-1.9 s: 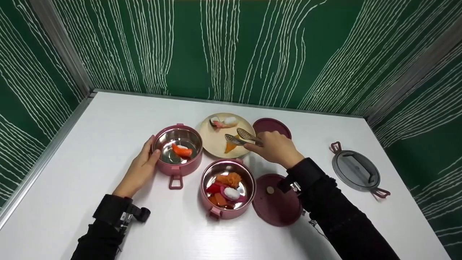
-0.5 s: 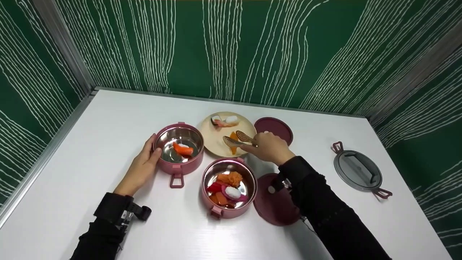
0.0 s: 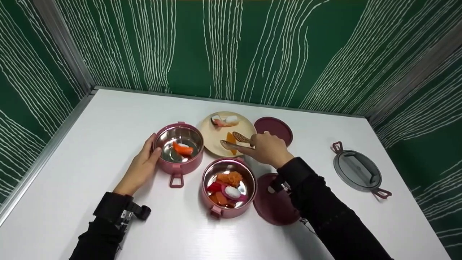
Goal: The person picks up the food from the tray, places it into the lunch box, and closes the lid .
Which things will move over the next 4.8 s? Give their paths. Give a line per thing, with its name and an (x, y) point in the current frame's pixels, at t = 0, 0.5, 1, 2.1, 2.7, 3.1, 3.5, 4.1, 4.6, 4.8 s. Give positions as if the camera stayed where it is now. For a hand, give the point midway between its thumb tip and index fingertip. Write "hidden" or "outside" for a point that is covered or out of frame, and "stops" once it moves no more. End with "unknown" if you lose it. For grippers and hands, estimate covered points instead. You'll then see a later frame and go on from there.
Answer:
metal tongs: (244, 145) (248, 145) (249, 143) (249, 143) (251, 143) (252, 140) (252, 140) (249, 137) (243, 134) (240, 133)
flat yellow-orange food slice: (232, 142) (232, 141) (234, 140) (236, 140) (236, 141) (237, 139) (236, 137) (233, 135) (229, 132) (225, 130)
right hand: (255, 149) (260, 149) (260, 149) (260, 147) (261, 147) (261, 145) (261, 144) (259, 142) (256, 139) (253, 139)

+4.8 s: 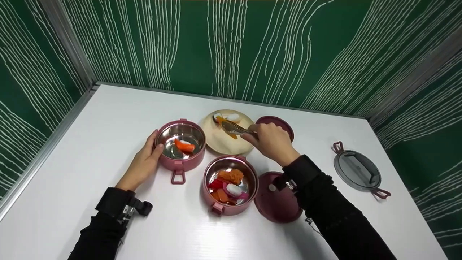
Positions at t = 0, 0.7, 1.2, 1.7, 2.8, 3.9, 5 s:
metal tongs: (242, 131) (215, 135) (200, 139) (193, 143) (187, 147) (186, 150) (203, 135)
flat yellow-orange food slice: (227, 128) (200, 133) (187, 137) (178, 142) (174, 152) (171, 154) (171, 154)
right hand: (255, 137) (229, 138) (216, 142) (208, 148) (203, 149) (202, 153) (219, 140)

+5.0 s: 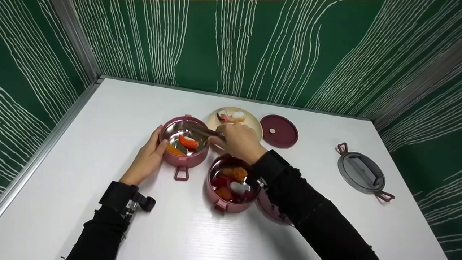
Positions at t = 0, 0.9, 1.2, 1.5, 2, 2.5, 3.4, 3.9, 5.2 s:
metal tongs: (208, 132) (243, 117) (249, 118) (250, 120) (251, 123) (252, 125) stops
right hand: (223, 137) (256, 123) (262, 124) (264, 126) (264, 127) (266, 131) (264, 124) (266, 127) (266, 131)

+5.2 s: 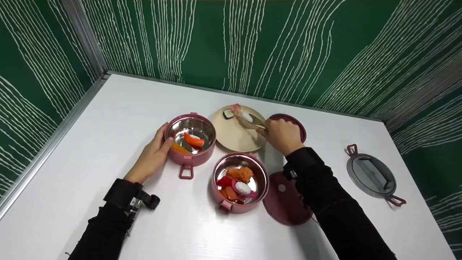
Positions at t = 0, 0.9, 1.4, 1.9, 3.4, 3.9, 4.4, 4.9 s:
metal tongs: (258, 126) (261, 126) (261, 125) (258, 126) (212, 136) (204, 144) (205, 142) (217, 132)
shrimp nigiri sushi: (244, 116) (246, 117) (245, 116) (242, 116) (194, 128) (184, 138) (185, 139) (186, 143)
right hand: (273, 131) (275, 132) (274, 132) (272, 134) (229, 141) (219, 148) (220, 147) (231, 137)

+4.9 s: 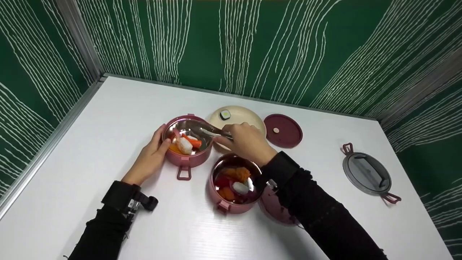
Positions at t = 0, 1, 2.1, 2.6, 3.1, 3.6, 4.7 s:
metal tongs: (214, 132) (241, 119) (237, 118) (237, 118) (236, 118) (234, 116) (220, 123)
maki sushi roll: (225, 114) (225, 114) (225, 114) (226, 115) (225, 115) (220, 112) (203, 117)
right hand: (228, 137) (255, 127) (251, 124) (251, 123) (251, 123) (248, 123) (236, 129)

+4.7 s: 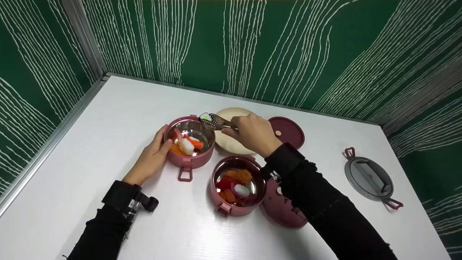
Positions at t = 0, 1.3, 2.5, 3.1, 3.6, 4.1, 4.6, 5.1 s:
metal tongs: (223, 124) (205, 133) (231, 118) (268, 119) (297, 130) (318, 144) (322, 148) (322, 149)
maki sushi roll: (206, 118) (192, 132) stops
right hand: (239, 131) (225, 139) (245, 122) (281, 125) (308, 134) (330, 147) (335, 153) (333, 159)

